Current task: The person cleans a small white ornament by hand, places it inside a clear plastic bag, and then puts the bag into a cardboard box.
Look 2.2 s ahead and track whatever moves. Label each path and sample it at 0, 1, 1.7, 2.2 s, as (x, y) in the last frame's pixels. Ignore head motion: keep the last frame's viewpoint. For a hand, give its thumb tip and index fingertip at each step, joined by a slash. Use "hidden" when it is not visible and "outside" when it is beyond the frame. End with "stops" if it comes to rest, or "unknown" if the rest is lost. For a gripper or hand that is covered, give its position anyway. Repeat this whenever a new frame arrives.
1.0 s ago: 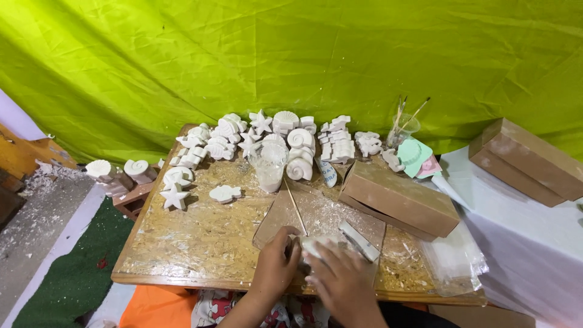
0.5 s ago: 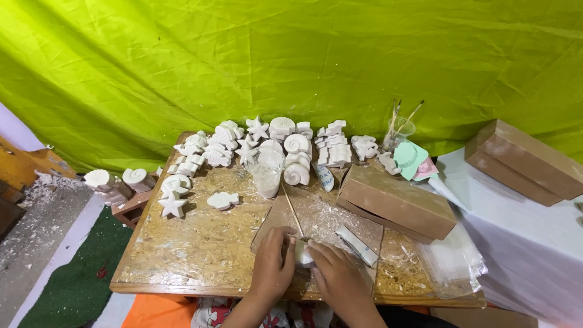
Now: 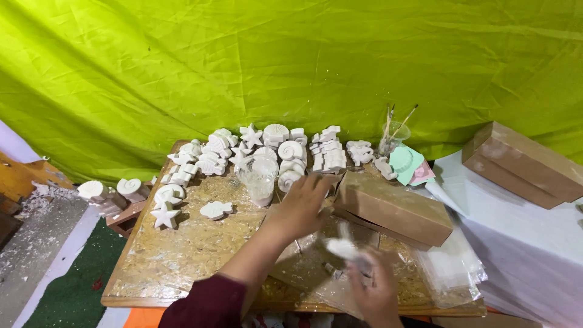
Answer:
white ornament in clear plastic bag: (346, 251) (382, 246) (378, 247) (376, 248)
brown cardboard box with hinged lid: (392, 210) (402, 191) (395, 198) (384, 194)
left hand: (320, 215)/(337, 182) (366, 161)/(367, 142) (357, 185)/(369, 164) (367, 148)/(344, 128)
right hand: (350, 269)/(356, 254) (380, 259)/(384, 243) (379, 257)/(380, 247) (378, 258)/(378, 248)

